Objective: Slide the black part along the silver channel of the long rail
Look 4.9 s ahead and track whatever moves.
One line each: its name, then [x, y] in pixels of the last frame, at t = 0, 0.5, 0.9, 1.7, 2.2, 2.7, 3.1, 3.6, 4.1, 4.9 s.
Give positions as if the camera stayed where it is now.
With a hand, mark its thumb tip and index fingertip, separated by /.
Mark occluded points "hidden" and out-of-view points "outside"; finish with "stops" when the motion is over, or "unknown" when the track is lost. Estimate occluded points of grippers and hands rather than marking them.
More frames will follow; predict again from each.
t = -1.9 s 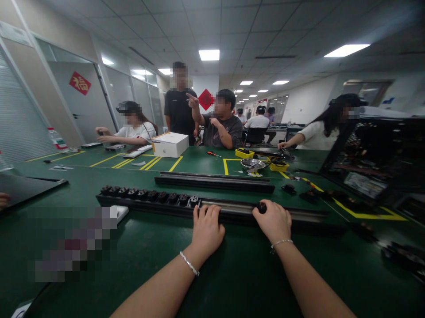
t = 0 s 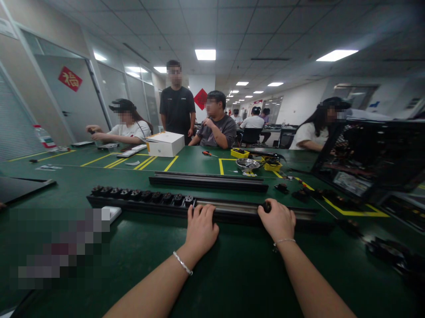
black plastic slider part: [267, 207] [269, 207] [271, 207] [275, 206] [277, 208] [280, 209] [281, 208] [283, 209] [285, 209] [287, 209]
right hand: [263, 207]/[265, 203] [265, 206]/[268, 201] [266, 207]/[269, 201] [271, 207]/[275, 202] [273, 207]/[277, 200] [274, 208]/[280, 202] [276, 208]/[280, 202] [277, 208]/[281, 203] [278, 207]/[284, 203] [281, 208]/[285, 202]

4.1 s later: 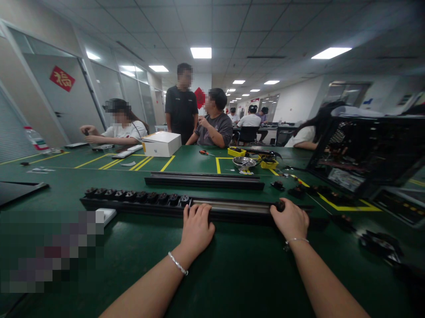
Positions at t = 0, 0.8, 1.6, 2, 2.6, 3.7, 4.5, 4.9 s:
black plastic slider part: [280, 206] [282, 206] [285, 206] [288, 206] [293, 206] [298, 207] [304, 208] [306, 208]
right hand: [273, 205]/[279, 200] [276, 205]/[281, 199] [280, 206]/[285, 200] [281, 205]/[287, 199] [285, 206]/[292, 201] [290, 206]/[298, 203] [296, 206]/[302, 204] [297, 206]/[304, 204]

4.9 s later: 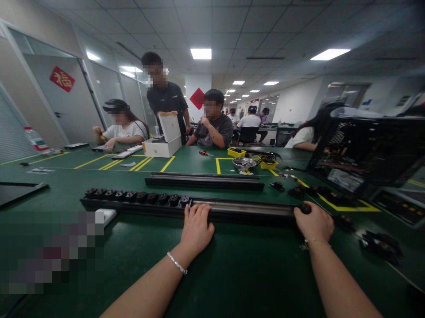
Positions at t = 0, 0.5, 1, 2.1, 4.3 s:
black plastic slider part: [305, 208] [308, 208] [311, 209] [319, 211] hidden
right hand: [297, 207]/[303, 204] [298, 207]/[306, 205] [301, 208]/[309, 206] [306, 209]/[319, 206] unknown

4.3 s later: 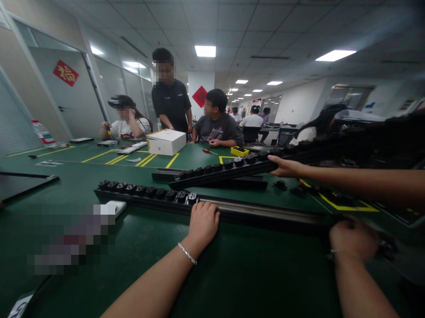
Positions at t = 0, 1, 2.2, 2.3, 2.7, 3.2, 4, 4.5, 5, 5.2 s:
black plastic slider part: [193, 199] [195, 200] [200, 198] [201, 197] [204, 197] [213, 198] [219, 199] [223, 199] stops
left hand: [218, 212]/[218, 210] [197, 211]/[190, 195] [201, 215]/[197, 195] [201, 214]/[196, 195] [204, 213]/[200, 196] [210, 216]/[209, 198] [209, 220]/[214, 204] stops

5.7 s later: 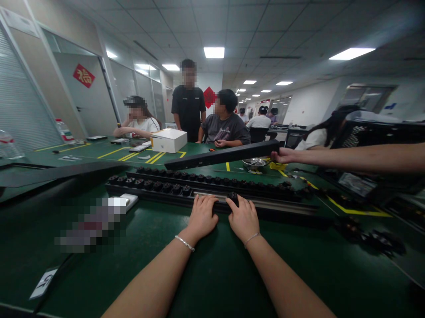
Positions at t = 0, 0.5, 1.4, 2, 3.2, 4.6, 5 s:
black plastic slider part: [233, 197] [235, 198] [242, 199] [245, 199] [248, 199] stops
right hand: [234, 212]/[227, 199] [235, 212]/[228, 200] [241, 213]/[235, 202] [242, 212]/[238, 202] [238, 204]/[240, 201] [241, 203]/[242, 203] [248, 198]/[251, 188]

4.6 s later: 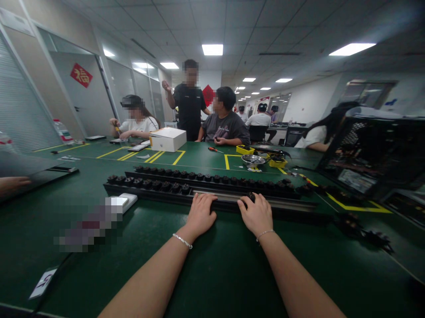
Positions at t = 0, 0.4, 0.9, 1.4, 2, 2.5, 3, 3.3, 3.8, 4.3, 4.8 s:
black plastic slider part: [251, 197] [251, 196] [252, 196] [254, 196] [256, 197] [258, 197] [260, 197] [263, 197] [264, 197] [267, 198] [271, 198]
right hand: [240, 201]/[241, 200] [247, 196]/[250, 186] [249, 198]/[252, 190] [252, 198]/[254, 190] [254, 199]/[257, 191] [255, 199]/[258, 191] [257, 199]/[260, 191] [260, 200]/[263, 192] [262, 200]/[264, 192] [264, 201]/[266, 192] [269, 201]/[271, 192]

